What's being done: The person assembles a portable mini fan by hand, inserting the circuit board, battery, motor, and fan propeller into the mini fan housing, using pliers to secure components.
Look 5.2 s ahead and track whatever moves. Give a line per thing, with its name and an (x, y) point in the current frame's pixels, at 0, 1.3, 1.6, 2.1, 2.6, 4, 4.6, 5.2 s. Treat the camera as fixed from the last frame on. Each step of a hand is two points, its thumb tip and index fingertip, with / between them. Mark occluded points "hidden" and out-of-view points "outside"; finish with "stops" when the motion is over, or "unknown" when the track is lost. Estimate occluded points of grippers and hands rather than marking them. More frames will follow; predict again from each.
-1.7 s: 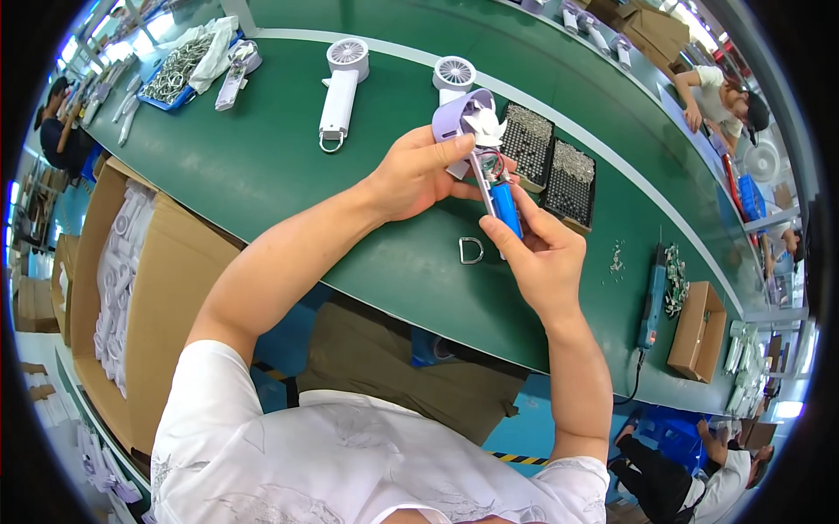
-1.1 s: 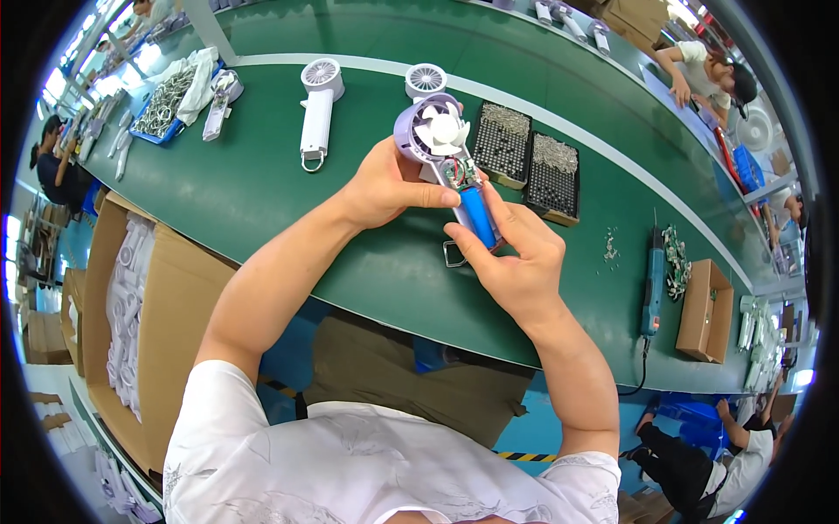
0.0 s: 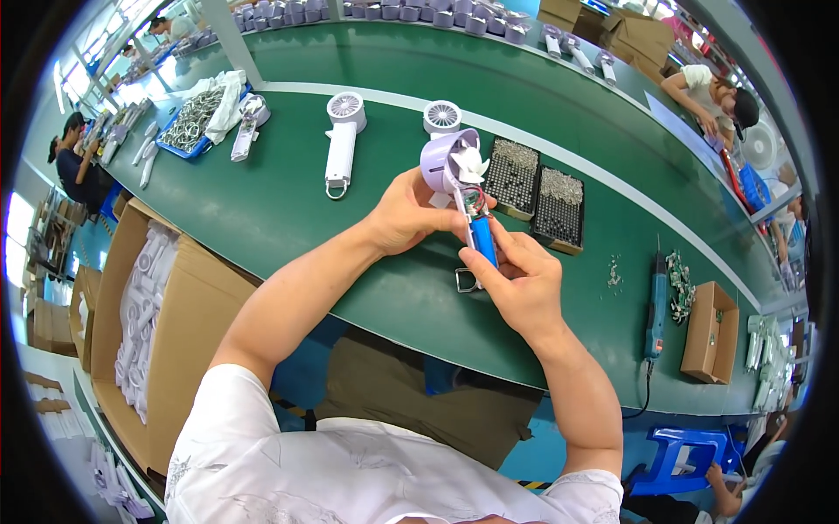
open lilac mini fan housing with blue battery and white propeller: (469, 200) (467, 222) (443, 248) (429, 268) (434, 266) (439, 259) (445, 254) (447, 265)
left hand: (463, 217)/(478, 170) (456, 215)/(463, 177) (423, 247)/(431, 190) (404, 274)/(418, 213) (413, 273)/(424, 205) (403, 268)/(417, 217) (406, 262)/(419, 214) (408, 272)/(421, 219)
right hand: (465, 258)/(483, 216) (463, 270)/(472, 230) (445, 297)/(455, 251) (436, 312)/(450, 268) (443, 305)/(456, 265) (450, 280)/(458, 262) (451, 259)/(457, 249) (455, 262)/(455, 249)

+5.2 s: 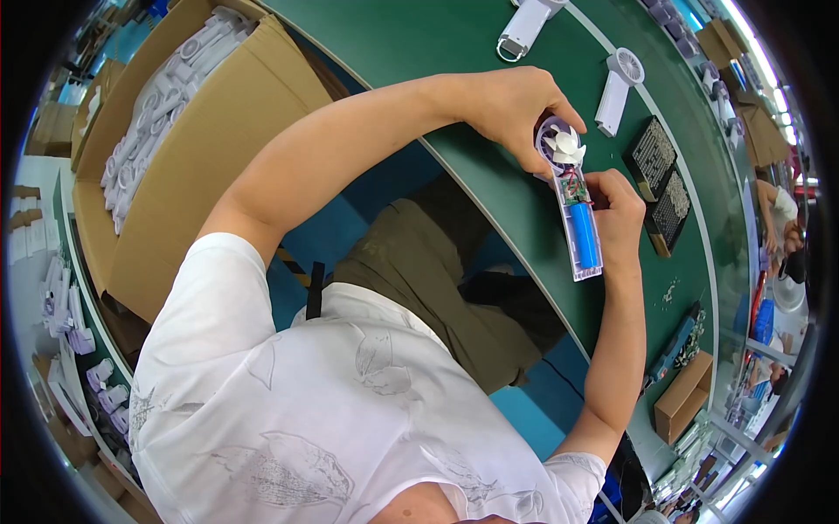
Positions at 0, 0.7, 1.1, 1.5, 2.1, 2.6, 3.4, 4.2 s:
open lilac mini fan housing with blue battery and white propeller: (572, 190) (561, 198) (559, 200) (559, 202) (560, 199) (565, 198) (575, 202) (580, 207)
left hand: (539, 173)/(573, 134) (534, 179)/(573, 143) (534, 182)/(572, 142) (534, 182)/(569, 141) (532, 181)/(561, 134) (538, 183)/(559, 130) (548, 184)/(564, 136) (552, 186)/(564, 139)
right hand: (574, 191)/(582, 181) (609, 186)/(610, 183) (592, 222)/(593, 206) (587, 225)/(588, 213) (577, 214)/(588, 202) (581, 211)/(589, 199) (597, 209)/(604, 204) (602, 211)/(603, 208)

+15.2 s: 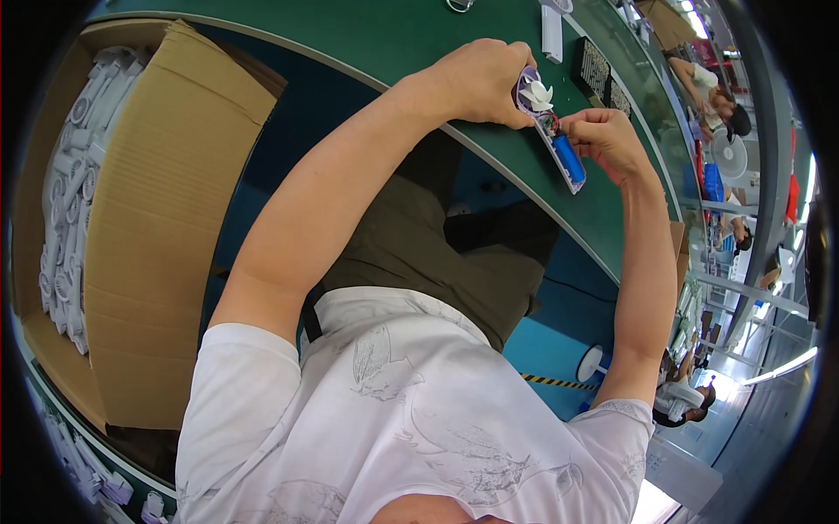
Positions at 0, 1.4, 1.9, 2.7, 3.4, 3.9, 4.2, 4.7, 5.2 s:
open lilac mini fan housing with blue battery and white propeller: (548, 126) (540, 126) (533, 120) (541, 107) (585, 104) (593, 130) (584, 127) (579, 136) (578, 134)
left hand: (524, 118)/(524, 67) (514, 119)/(519, 71) (513, 118)/(512, 67) (514, 104)/(508, 57) (568, 102)/(546, 73) (573, 125)/(553, 90) (566, 123)/(547, 86) (561, 132)/(556, 76) (557, 131)/(555, 73)
right hand: (566, 123)/(561, 126) (539, 150)/(560, 119) (534, 150)/(554, 117) (551, 148)/(583, 107) (555, 140)/(596, 123) (547, 135)/(576, 116) (537, 133)/(565, 111) (528, 133)/(553, 112) (528, 133)/(553, 111)

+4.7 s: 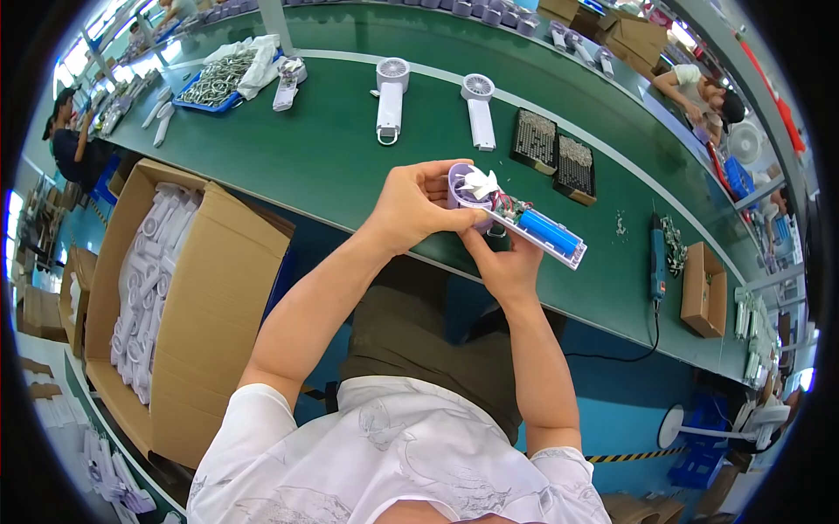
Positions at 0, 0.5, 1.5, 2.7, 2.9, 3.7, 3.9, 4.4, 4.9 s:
open lilac mini fan housing with blue battery and white propeller: (507, 211) (506, 209) (447, 180) (463, 216) (464, 215) (460, 213) (460, 211) (456, 207) (454, 196)
left hand: (477, 217)/(473, 167) (476, 217)/(472, 163) (423, 192)/(416, 157) (437, 225)/(426, 168) (437, 225)/(426, 169) (436, 222)/(425, 168) (434, 220)/(424, 167) (430, 215)/(420, 165) (429, 207)/(419, 164)
right hand: (460, 227)/(478, 200) (459, 227)/(477, 199) (505, 231)/(511, 217) (490, 224)/(484, 221) (490, 224)/(484, 223) (489, 220)/(482, 220) (491, 214)/(483, 219) (554, 175)/(545, 182) (549, 187)/(538, 185)

